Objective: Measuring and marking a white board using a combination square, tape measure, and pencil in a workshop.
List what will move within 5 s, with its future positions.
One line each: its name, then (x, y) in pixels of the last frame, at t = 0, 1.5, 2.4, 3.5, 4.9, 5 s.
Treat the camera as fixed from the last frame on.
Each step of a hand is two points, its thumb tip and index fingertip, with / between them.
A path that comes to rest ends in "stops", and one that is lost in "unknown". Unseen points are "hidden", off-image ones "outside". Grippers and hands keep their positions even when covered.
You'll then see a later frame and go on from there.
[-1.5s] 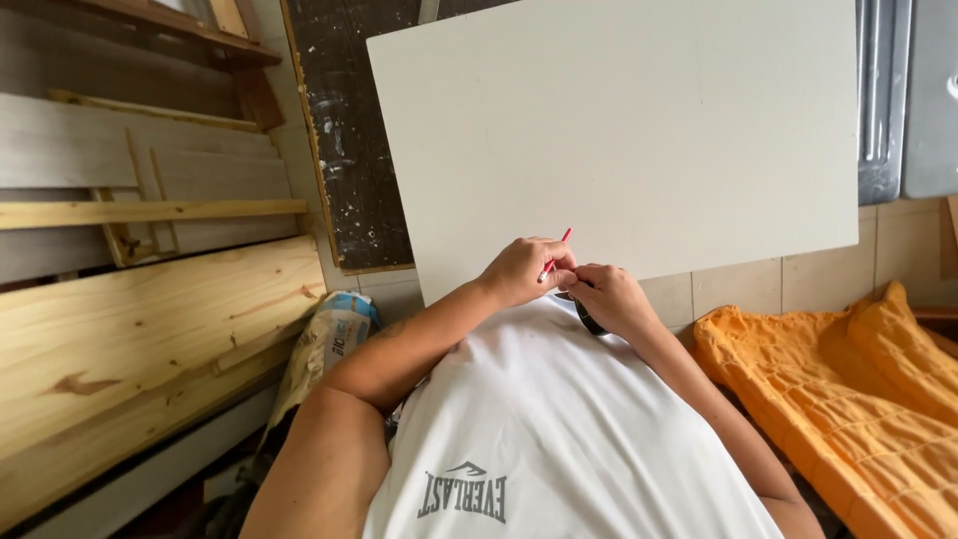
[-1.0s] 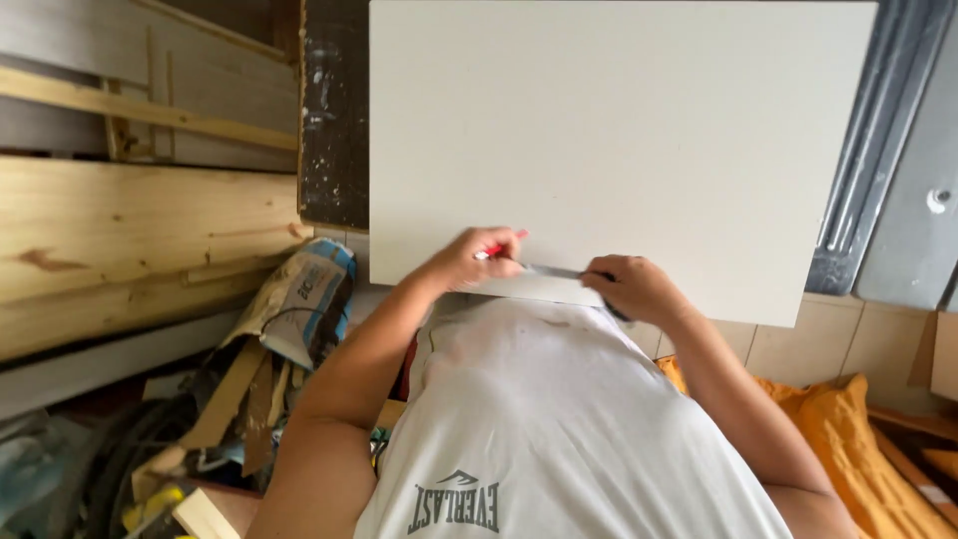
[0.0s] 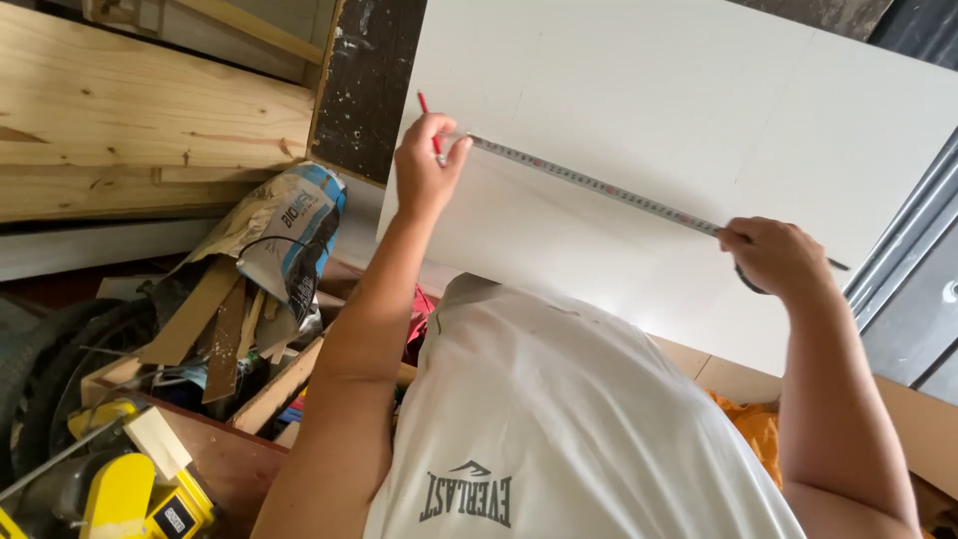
red pencil: (431, 127) (493, 119) (492, 126) (482, 118) (603, 130) (602, 130)
yellow and black tape measure: (751, 260) (799, 230) (793, 229) (788, 227) stops
left hand: (464, 138)/(453, 128) (513, 118)/(510, 123) (511, 124)/(509, 132) (493, 118)/(503, 119) (613, 142)/(615, 146) (614, 142)/(615, 147)
right hand: (731, 234)/(723, 255) (790, 204)/(777, 231) (782, 208)/(767, 228) stops

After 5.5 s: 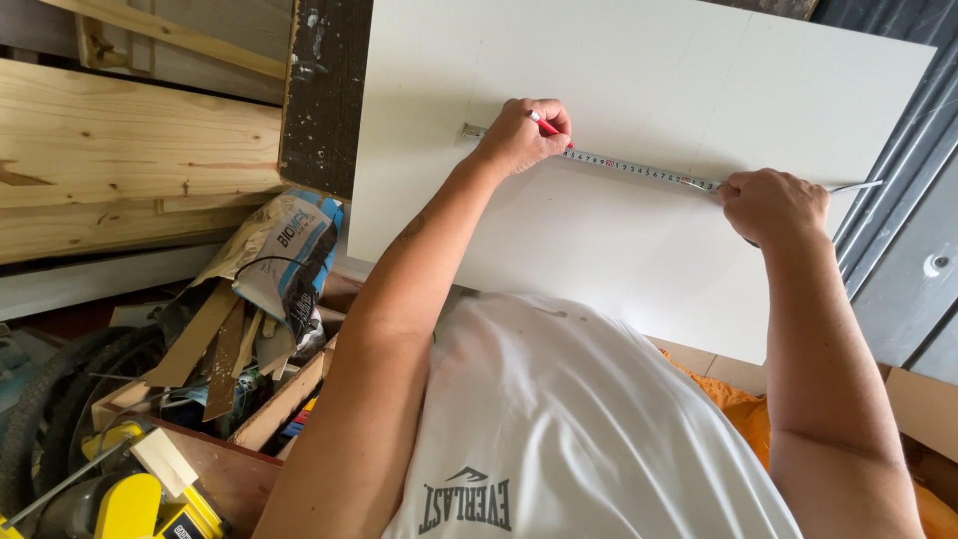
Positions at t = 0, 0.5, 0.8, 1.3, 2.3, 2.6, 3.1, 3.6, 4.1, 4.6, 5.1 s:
red pencil: (548, 127) (417, 109) (474, 184) (285, 117) (270, 69) (476, 74) (568, 66) (568, 169) (571, 173) (534, 172) (553, 170)
yellow and black tape measure: (748, 207) (707, 228) (538, 223) (344, 133) (320, 114) (312, 122) stops
orange combination square with steel ruler: hidden hidden hidden outside outside outside (626, 28) outside outside (613, 5) (613, 10)
left hand: (562, 137)/(562, 142) (442, 106)/(457, 98) (517, 216)/(502, 165) (340, 136)/(305, 98) (339, 90)/(311, 64) (484, 89)/(497, 78) (608, 90)/(597, 74) (563, 199)/(581, 163) (563, 186)/(578, 166) (552, 209)/(550, 167) (547, 196)/(563, 163)
right hand: (746, 194)/(730, 216) (676, 197)/(677, 220) (523, 170)/(513, 191) (401, 31)/outside unknown

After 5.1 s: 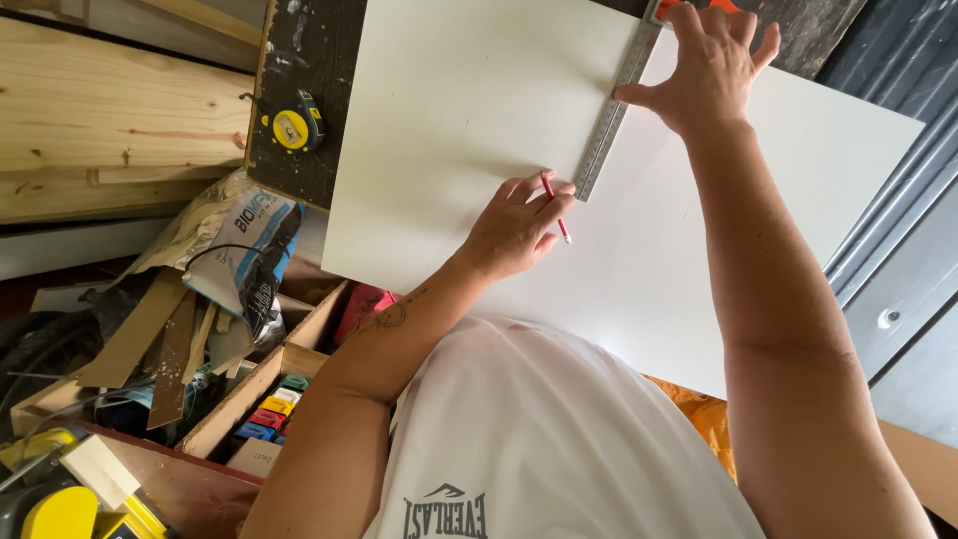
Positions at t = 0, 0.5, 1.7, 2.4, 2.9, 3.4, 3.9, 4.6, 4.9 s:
red pencil: (555, 207) (513, 201) (546, 191) (541, 197) (483, 186) (519, 281) (491, 318) (489, 334) (480, 339)
orange combination square with steel ruler: (638, 57) (637, 58) (636, 61) (636, 61) (676, 69) (580, 289) (529, 310) (526, 318) (526, 321)
left hand: (546, 230)/(567, 204) (524, 211)/(534, 194) (555, 191)/(558, 195) (548, 199)/(550, 204) (503, 182)/(518, 179) (551, 323)/(544, 295) (498, 352)/(496, 340) (507, 360)/(492, 358) (505, 361)/(486, 359)
right hand: (618, 97)/(664, 24) (619, 99)/(660, 22) (620, 99)/(662, 25) (620, 98)/(658, 17) (743, 32)/(730, 6) (591, 291)/(590, 305) (527, 329)/(539, 332) (525, 309)/(551, 245) (523, 317)/(546, 246)

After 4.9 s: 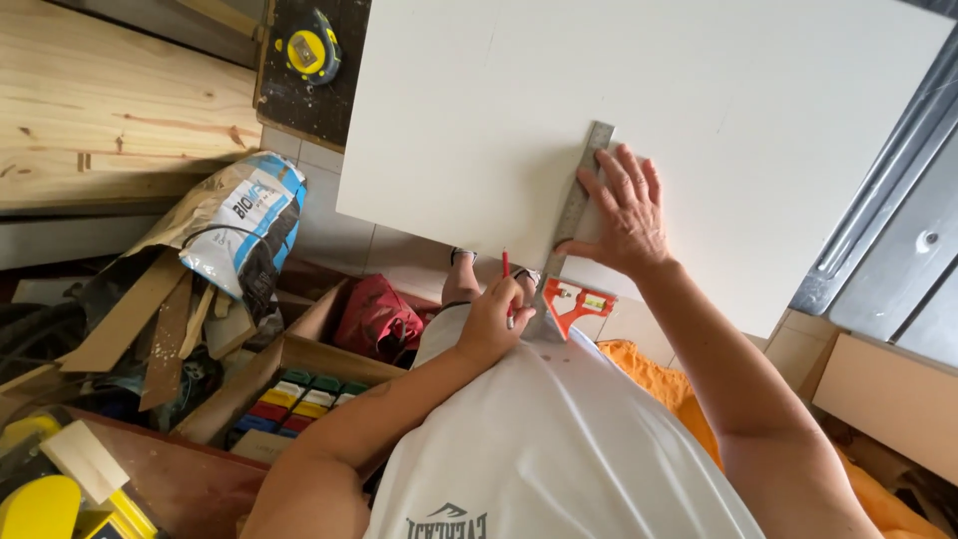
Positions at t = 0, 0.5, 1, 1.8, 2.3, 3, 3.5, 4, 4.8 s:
red pencil: (506, 286) (501, 283) (507, 283) (565, 166) (574, 159) (575, 168) (550, 226) (507, 292) (561, 293)
orange combination square with steel ruler: (564, 240) (559, 240) (564, 238) (564, 252) (561, 253) (560, 255) (558, 263) (561, 247) (632, 268)
left hand: (532, 309)/(514, 305) (530, 304)/(512, 304) (532, 302)/(517, 304) (578, 167)/(573, 154) (587, 160)/(585, 148) (585, 165)/(582, 161) (561, 215)/(562, 214) (540, 323)/(513, 311) (590, 326)/(579, 315)
right hand: (553, 253)/(577, 170) (558, 245)/(576, 169) (552, 246)/(579, 168) (555, 248)/(582, 166) (554, 247)/(583, 165) (554, 250)/(586, 164) (558, 247)/(585, 163) (553, 250)/(583, 164) (612, 302)/(619, 305)

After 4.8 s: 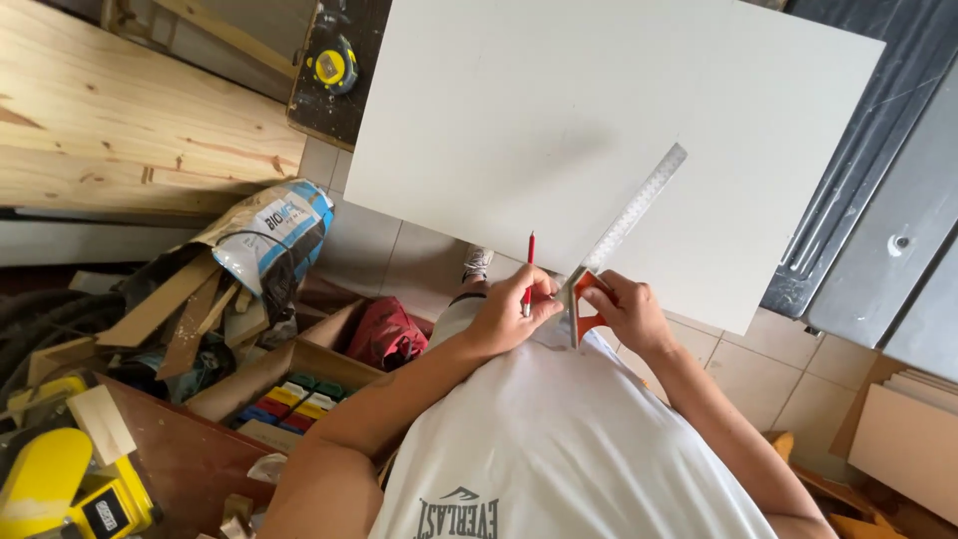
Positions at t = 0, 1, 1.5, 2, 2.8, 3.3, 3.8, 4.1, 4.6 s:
red pencil: (530, 271) (366, 171) (338, 160) (347, 162) (317, 212) (182, 91) (183, 21) outside outside
yellow and black tape measure: (334, 66) (334, 66) (334, 66) (334, 66) (334, 66) (334, 66) (328, 78) (315, 68) outside
orange combination square with steel ruler: (602, 258) hidden hidden hidden hidden hidden outside stops
left hand: (556, 303)/(546, 291) (386, 182)/(389, 181) (357, 163)/(362, 169) (365, 170)/(370, 173) (336, 226)/(341, 227) (199, 109)/(204, 111) (193, 47)/(201, 49) outside outside

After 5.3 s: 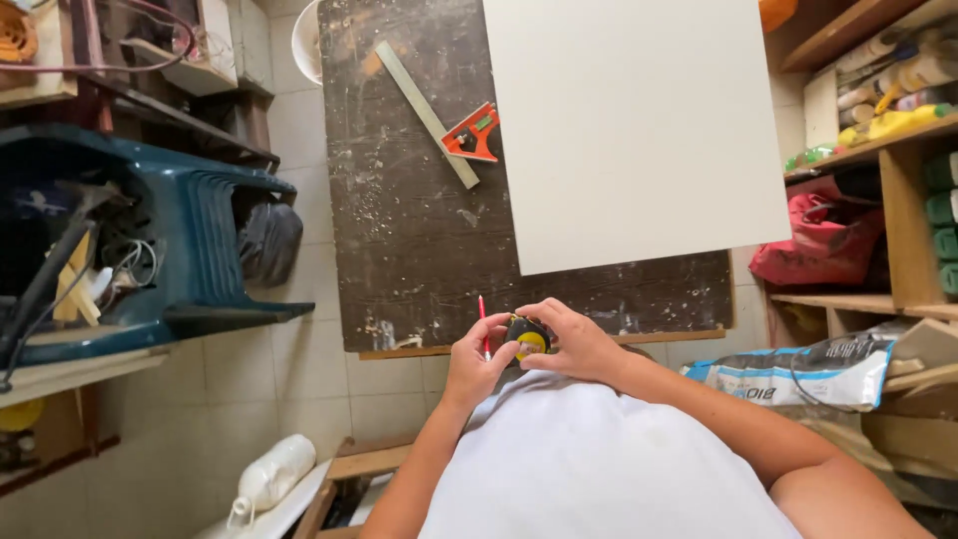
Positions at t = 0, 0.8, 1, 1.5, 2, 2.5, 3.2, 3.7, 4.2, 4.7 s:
red pencil: (484, 326) (424, 272) (419, 266) (415, 264) (406, 260) (466, 221) (487, 231) (592, 294) (606, 333) (670, 255)
yellow and black tape measure: (528, 340) (457, 292) (452, 288) stops
left hand: (515, 343)/(507, 314) (449, 293)/(448, 267) (444, 286)/(444, 261) (442, 282)/(438, 262) (438, 278)/(430, 260) (480, 220)/(490, 213) (513, 233)/(507, 220) (617, 284)/(609, 283) (626, 321)/(624, 319) (688, 240)/(685, 240)
right hand: (522, 368)/(518, 314) (516, 365)/(529, 340) (521, 363)/(534, 339) (520, 359)/(531, 337) (551, 350)/(559, 328) (629, 323)/(635, 306) (698, 301)/(701, 291) (767, 208)/(768, 199) (763, 214)/(760, 213) (780, 203)/(778, 206)

